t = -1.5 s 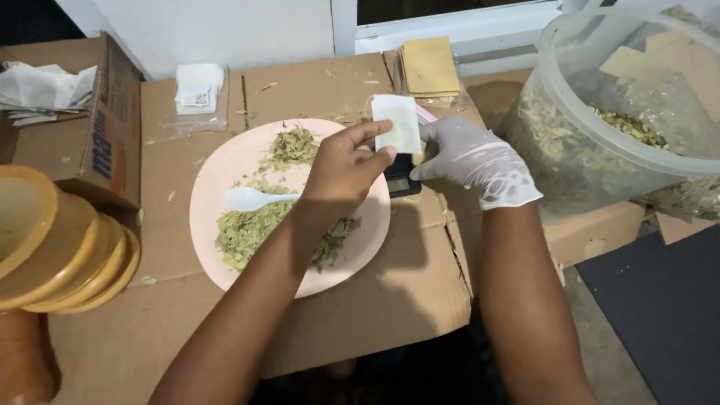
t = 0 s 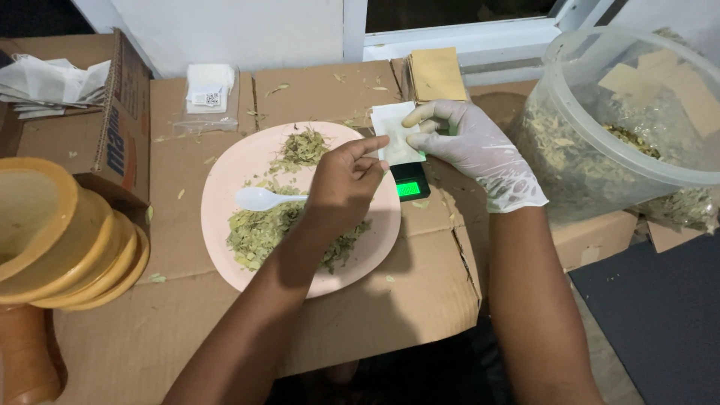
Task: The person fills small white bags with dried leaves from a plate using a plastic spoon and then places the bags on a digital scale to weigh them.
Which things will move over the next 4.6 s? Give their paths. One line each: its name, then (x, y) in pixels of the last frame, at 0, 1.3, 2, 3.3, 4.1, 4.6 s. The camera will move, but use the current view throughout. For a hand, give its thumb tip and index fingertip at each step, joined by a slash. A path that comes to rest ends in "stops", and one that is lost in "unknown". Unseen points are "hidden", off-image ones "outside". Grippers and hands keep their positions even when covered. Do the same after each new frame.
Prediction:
small white tea bag: (397, 133) (399, 135) (405, 144) (405, 153) stops
left hand: (380, 167)/(382, 141) (390, 169)/(385, 146) (392, 184)/(395, 159) (392, 184)/(400, 154) stops
right hand: (407, 144)/(405, 124) (410, 141)/(407, 125) (419, 149)/(412, 136) (414, 142)/(412, 134) (416, 141)/(411, 131) (411, 159)/(402, 149)

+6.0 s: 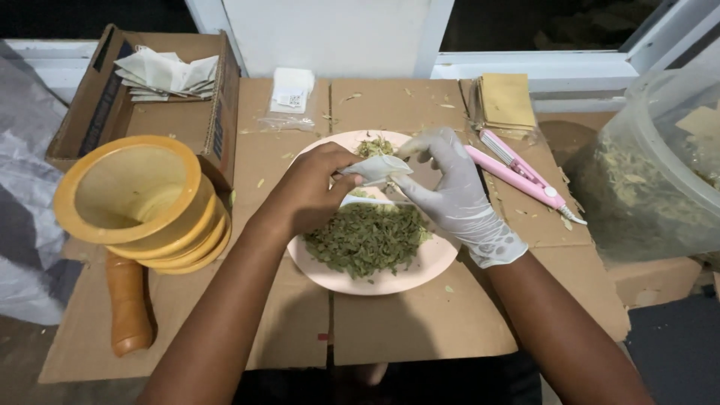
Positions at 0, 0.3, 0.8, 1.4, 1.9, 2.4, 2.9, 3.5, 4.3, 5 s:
small white tea bag: (375, 170) (364, 170) (347, 159) (340, 160) (333, 153) (350, 152) (346, 161) (341, 163) (344, 148) (349, 152)
white plastic spoon: (375, 201) (375, 201) (362, 193) (383, 162) (403, 132) (400, 146) (394, 149) (404, 139) stops
left hand: (356, 177)/(365, 166) (352, 174)/(358, 159) (344, 163)/(348, 156) (339, 158)/(342, 153) (330, 157)/(330, 155) (334, 149)/(349, 140) (350, 185)/(348, 129) (339, 178)/(340, 133) (316, 155)/(301, 113) (319, 150)/(313, 114)
right hand: (390, 177)/(401, 153) (383, 178)/(389, 169) (390, 199)/(386, 191) (412, 163)/(408, 154) (449, 137)/(451, 125) (432, 145)/(438, 117) (426, 138)/(422, 132) (451, 127)/(446, 122) (447, 128)/(440, 123) (443, 128)/(437, 124)

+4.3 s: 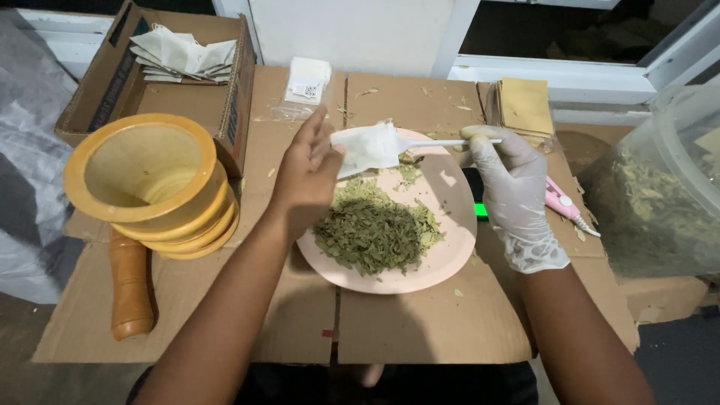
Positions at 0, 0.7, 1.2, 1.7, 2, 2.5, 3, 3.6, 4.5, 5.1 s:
small white tea bag: (366, 150) (370, 154) (363, 147) (360, 147) (365, 147) (365, 152) (362, 150) (360, 149) (360, 156) (359, 166)
white plastic spoon: (428, 143) (427, 147) (418, 146) (413, 146) (410, 147) (412, 149) (410, 149) (411, 149) (419, 149) (420, 154)
left hand: (337, 154)/(323, 111) (340, 150)/(335, 112) (332, 141)/(312, 100) (330, 141)/(308, 106) (341, 142)/(323, 105) (339, 142)/(324, 104) (337, 140)/(323, 102) (330, 139)/(317, 102) (377, 188)/(357, 118) (354, 186)/(358, 142)
right hand: (474, 135)/(467, 129) (471, 135)/(463, 130) (465, 139)/(456, 132) (463, 140)/(453, 135) (452, 142)/(447, 134) (454, 145)/(449, 136) (451, 146)/(446, 138) (457, 139)/(449, 134) stops

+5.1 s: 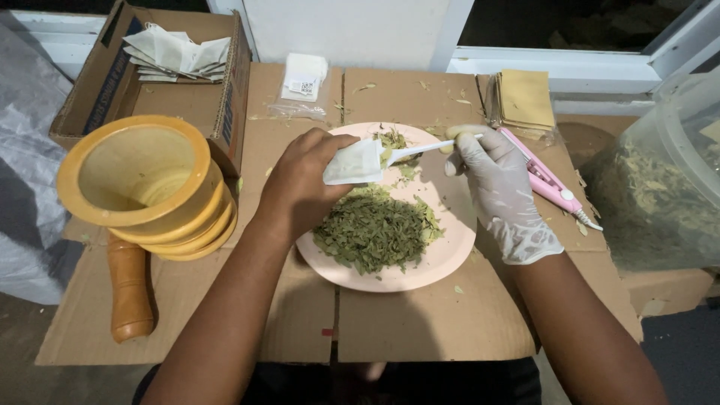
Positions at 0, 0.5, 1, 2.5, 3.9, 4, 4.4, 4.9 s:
small white tea bag: (354, 163) (347, 160) (338, 152) (354, 163) (357, 168) (355, 163) (356, 168) (340, 155)
white plastic spoon: (416, 150) (426, 143) (435, 137) (422, 148) (400, 159) (405, 155) (398, 159) (418, 142)
left hand: (350, 184)/(353, 139) (343, 176)/(344, 138) (342, 168)/(337, 140) (348, 181)/(342, 141) (356, 180)/(350, 149) (348, 175)/(346, 146) (348, 172)/(350, 149) (333, 162)/(332, 137)
right hand: (458, 132)/(449, 129) (476, 126)/(466, 126) (492, 120)/(483, 118) (466, 137)/(462, 131) (438, 148)/(429, 142) (449, 139)/(436, 137) (434, 150)/(427, 144) (473, 129)/(462, 126)

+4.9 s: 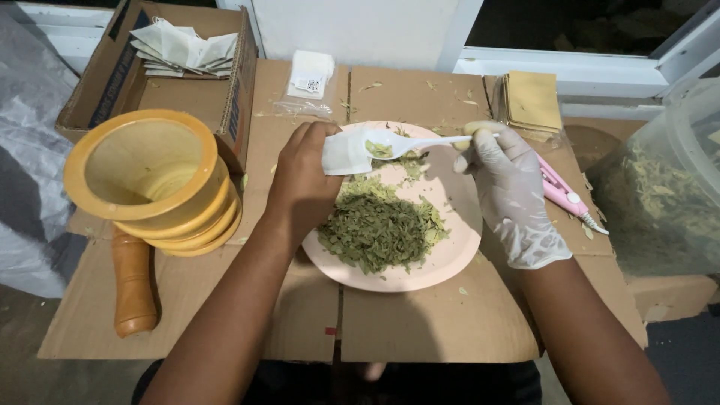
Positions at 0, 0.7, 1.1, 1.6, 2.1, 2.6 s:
small white tea bag: (347, 153) (332, 137) (321, 139) (330, 138) (345, 136) (341, 133)
white plastic spoon: (425, 142) (425, 148) (438, 133) (406, 149) (391, 164) (392, 171)
left hand: (339, 160)/(338, 134) (347, 152)/(345, 137) (348, 146)/(367, 142) (349, 135)/(341, 136) (340, 132)/(339, 124) (333, 126)/(334, 125)
right hand: (481, 129)/(470, 125) (472, 133)/(465, 126) (502, 120)/(495, 117) (445, 144)/(444, 138) (414, 170)/(410, 159) (427, 168)/(420, 161)

